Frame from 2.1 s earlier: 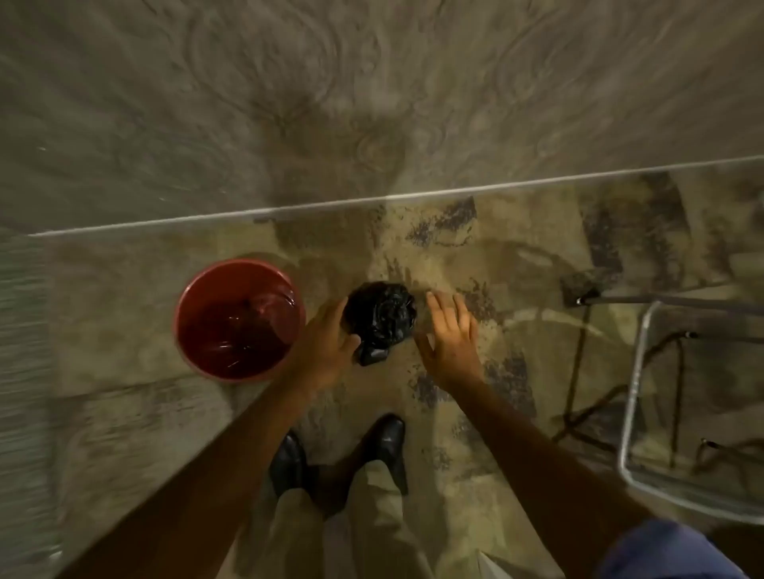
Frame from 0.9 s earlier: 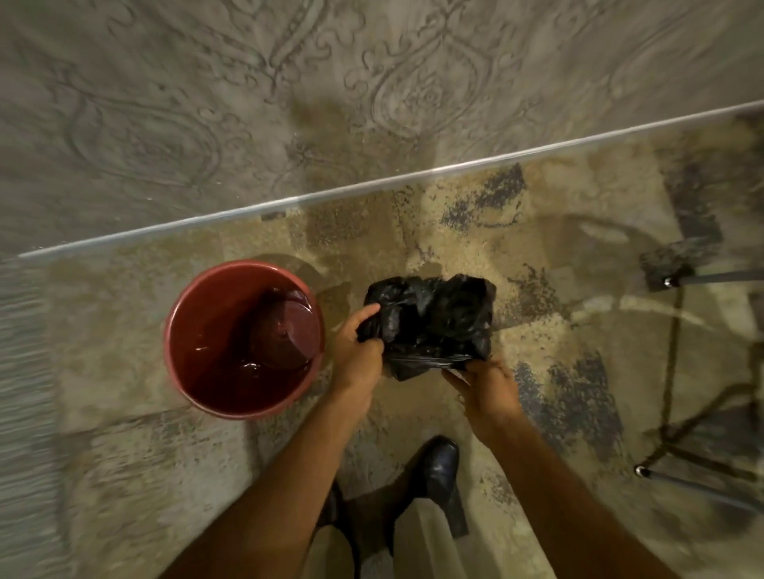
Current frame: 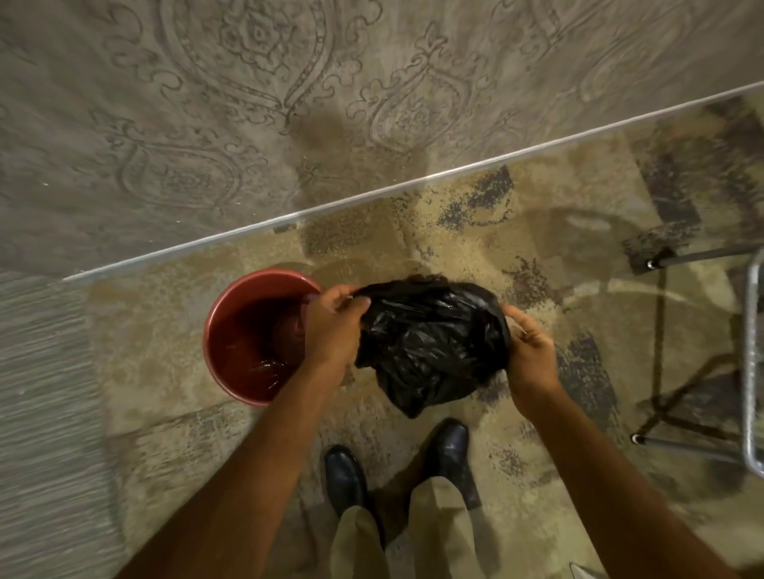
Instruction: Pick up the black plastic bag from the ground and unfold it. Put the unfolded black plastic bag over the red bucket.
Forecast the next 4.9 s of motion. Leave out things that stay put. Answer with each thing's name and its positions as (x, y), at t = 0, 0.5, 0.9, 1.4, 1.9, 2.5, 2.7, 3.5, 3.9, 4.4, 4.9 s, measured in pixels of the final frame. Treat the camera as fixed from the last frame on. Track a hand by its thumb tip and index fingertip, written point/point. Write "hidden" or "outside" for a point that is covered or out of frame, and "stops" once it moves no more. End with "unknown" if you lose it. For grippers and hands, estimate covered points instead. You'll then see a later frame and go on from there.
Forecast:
black plastic bin liner: (430, 340) (457, 325) (408, 323) (429, 353) (395, 402) (345, 329) (296, 337) (269, 383) (271, 344) (266, 318) (272, 318)
left hand: (367, 298)/(369, 295) (411, 294)/(409, 293) (333, 288)/(342, 289) (328, 329)/(337, 285) (270, 386)/(282, 371) (208, 324)/(197, 290) (171, 369)/(147, 322) (163, 428)/(155, 397) (171, 364)/(162, 332) (199, 345)/(189, 319) (212, 367)/(207, 340)
right hand: (496, 326)/(494, 312) (402, 330)/(397, 309) (457, 302)/(454, 310) unknown

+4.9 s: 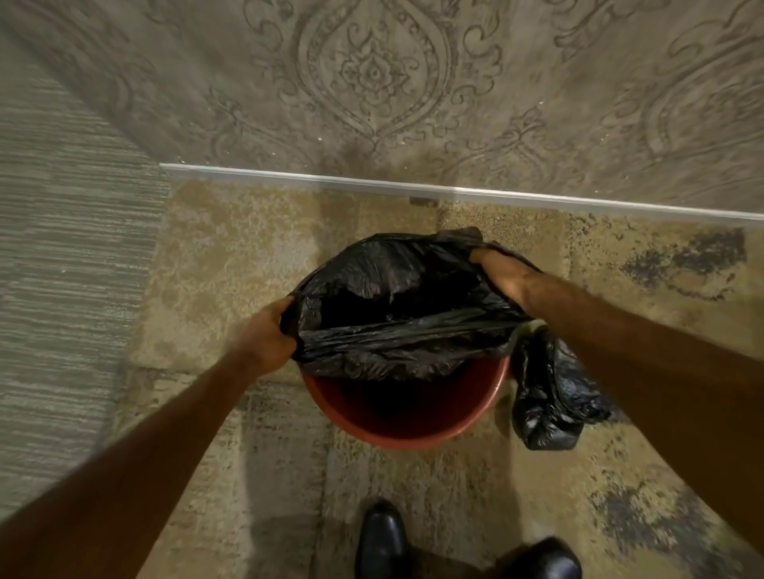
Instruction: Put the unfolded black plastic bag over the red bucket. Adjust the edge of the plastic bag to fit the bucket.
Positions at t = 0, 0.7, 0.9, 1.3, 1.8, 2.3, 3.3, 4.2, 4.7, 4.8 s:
black plastic bin liner: (403, 308) (411, 369) (414, 385) (417, 360) (415, 332) (408, 337) (411, 330) (413, 339) (420, 329) (418, 336)
left hand: (294, 341)/(300, 300) (304, 408)/(312, 374) (308, 437)/(312, 383) (312, 414)/(312, 397) (340, 414)/(351, 417) (338, 416)/(341, 409) (366, 358)/(371, 306) (424, 403)/(401, 364) (391, 303)/(386, 273) (381, 300)/(390, 278)
right hand: (466, 249)/(459, 271) (513, 347)/(485, 346) (533, 367)/(516, 357) (514, 437)/(539, 376) (462, 447)/(462, 433) (453, 476)/(444, 427) (432, 391)/(437, 352) (418, 359)/(424, 328) (407, 400)/(414, 399) (437, 372)/(429, 359)

